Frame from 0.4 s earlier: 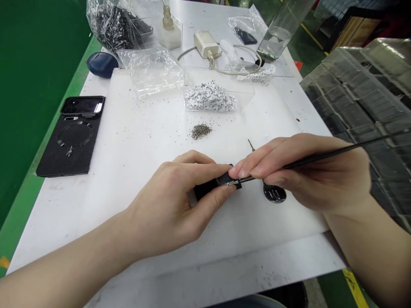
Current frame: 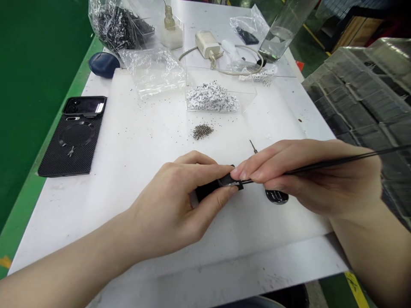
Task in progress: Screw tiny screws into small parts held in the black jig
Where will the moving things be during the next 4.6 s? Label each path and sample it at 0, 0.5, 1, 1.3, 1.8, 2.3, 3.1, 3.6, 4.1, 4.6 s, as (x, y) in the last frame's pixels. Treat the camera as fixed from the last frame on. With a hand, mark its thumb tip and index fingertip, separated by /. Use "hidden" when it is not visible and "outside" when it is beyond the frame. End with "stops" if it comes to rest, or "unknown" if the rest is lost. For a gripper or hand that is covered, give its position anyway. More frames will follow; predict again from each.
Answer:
black tweezers: (320, 165) (338, 116) (257, 128) (252, 128) (251, 130) (249, 130) (249, 130) (326, 147) (327, 162) (317, 163)
left hand: (234, 190)/(241, 191) (232, 189)/(244, 180) (229, 188)/(234, 197) (229, 190)/(231, 205) (231, 191)/(226, 208) (231, 191)/(227, 208) (232, 191)/(227, 208) (228, 183)/(238, 182) (232, 187)/(244, 184) (231, 187)/(243, 182)
right hand: (256, 187)/(253, 183) (271, 134)/(269, 128) (217, 136)/(214, 133) (215, 136)/(211, 132) (215, 138)/(211, 133) (214, 138)/(210, 135) (214, 138)/(212, 136) (274, 162)/(268, 162) (261, 179)/(258, 181) (255, 181)/(255, 177)

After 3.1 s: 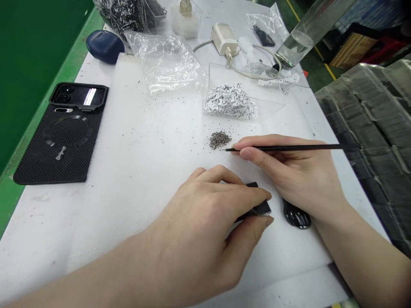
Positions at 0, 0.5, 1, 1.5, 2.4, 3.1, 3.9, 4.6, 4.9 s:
black tweezers: (287, 148) hidden outside outside (403, 210) (400, 203) (398, 205) (410, 216) outside
left hand: (264, 218)/(259, 238) (261, 209)/(269, 206) (266, 214)/(277, 209) (264, 214)/(275, 207) (264, 215)/(276, 207) (265, 214)/(276, 207) (266, 216)/(277, 209) stops
right hand: (240, 150)/(236, 147) (348, 205)/(348, 207) (315, 216)/(323, 225) (304, 215)/(324, 222) (302, 218)/(315, 213) (305, 218)/(321, 214) (302, 218)/(323, 215) (311, 227)/(330, 235) (331, 218)/(352, 229)

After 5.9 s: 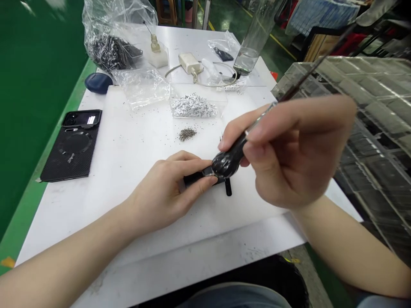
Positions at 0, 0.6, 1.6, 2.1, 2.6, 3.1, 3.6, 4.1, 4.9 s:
black tweezers: (227, 180) (227, 180) (227, 180) (227, 180) (227, 180) (227, 180) (227, 180) (227, 180) (306, 83)
black-handled precision screwdriver: (254, 130) (253, 136) (258, 150) (244, 172) stops
left hand: (213, 179)/(222, 178) (212, 181)/(224, 182) (215, 180)/(215, 159) (212, 157)/(209, 159) (197, 76)/(190, 72) (222, 174)/(216, 148) (210, 176)/(214, 166) (213, 183)/(220, 173) (211, 179)/(219, 171)
right hand: (239, 144)/(247, 155) (227, 156)/(228, 174) (244, 144)/(244, 137) (263, 122)/(256, 125) (248, 144)/(245, 140) (259, 126)/(253, 124) (219, 171)/(207, 175) (217, 177)/(218, 172) (255, 101)/(235, 94)

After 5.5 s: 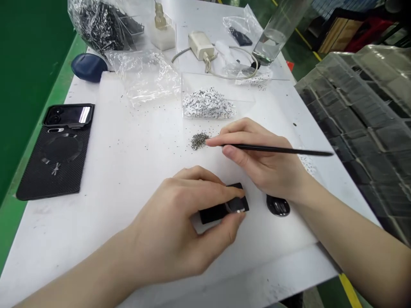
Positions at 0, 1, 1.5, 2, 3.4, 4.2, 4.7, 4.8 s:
black tweezers: (275, 150) (257, 145) (259, 143) (257, 143) (274, 133) (349, 199) (335, 197) (333, 196)
left hand: (237, 211)/(250, 199) (236, 210)/(252, 193) (234, 210)/(248, 196) (237, 209)/(248, 198) (233, 204)/(244, 190) (229, 202)/(241, 198) stops
right hand: (224, 147)/(209, 141) (217, 151)/(208, 143) (218, 151)/(210, 142) (219, 152)/(209, 145) (228, 141)/(222, 136) (264, 207)/(258, 217) stops

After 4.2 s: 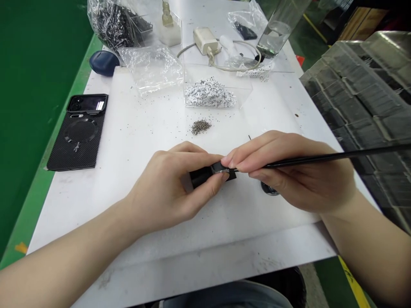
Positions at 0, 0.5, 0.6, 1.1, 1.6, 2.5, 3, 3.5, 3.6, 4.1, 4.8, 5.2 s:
black tweezers: (318, 158) (305, 158) (304, 157) (300, 156) (299, 156) (299, 153) (297, 154) (294, 154) (294, 156) (291, 157) (270, 154) (283, 159)
right hand: (249, 176)/(240, 179) (247, 176)/(239, 175) (247, 175)/(238, 176) (249, 174)/(240, 175) (248, 172)/(241, 176) (247, 175)/(240, 172) (246, 175)/(240, 172) (246, 175)/(240, 172) (246, 175)/(239, 172) (242, 179)/(234, 170) (241, 192)/(224, 157) (243, 172)/(234, 176)

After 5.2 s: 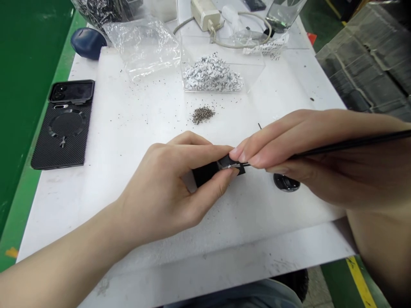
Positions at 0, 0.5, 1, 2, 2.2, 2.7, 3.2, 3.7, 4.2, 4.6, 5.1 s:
black tweezers: (326, 149) (331, 148) (335, 130) (342, 149) (345, 148) (299, 78) (268, 104) (261, 108) stops
left hand: (229, 171)/(240, 173) (230, 173)/(243, 167) (228, 174)/(241, 172) (229, 172)/(240, 168) (232, 173)/(242, 170) (228, 171)/(242, 160) (230, 171)/(242, 165) (231, 171)/(238, 176) (233, 171)/(236, 179) stops
right hand: (260, 167)/(252, 173) (262, 171)/(252, 172) (260, 163)/(255, 163) (267, 168)/(254, 183) (265, 172)/(252, 179) (232, 110)/(225, 106) (220, 122)/(213, 112) (221, 122)/(209, 116) stops

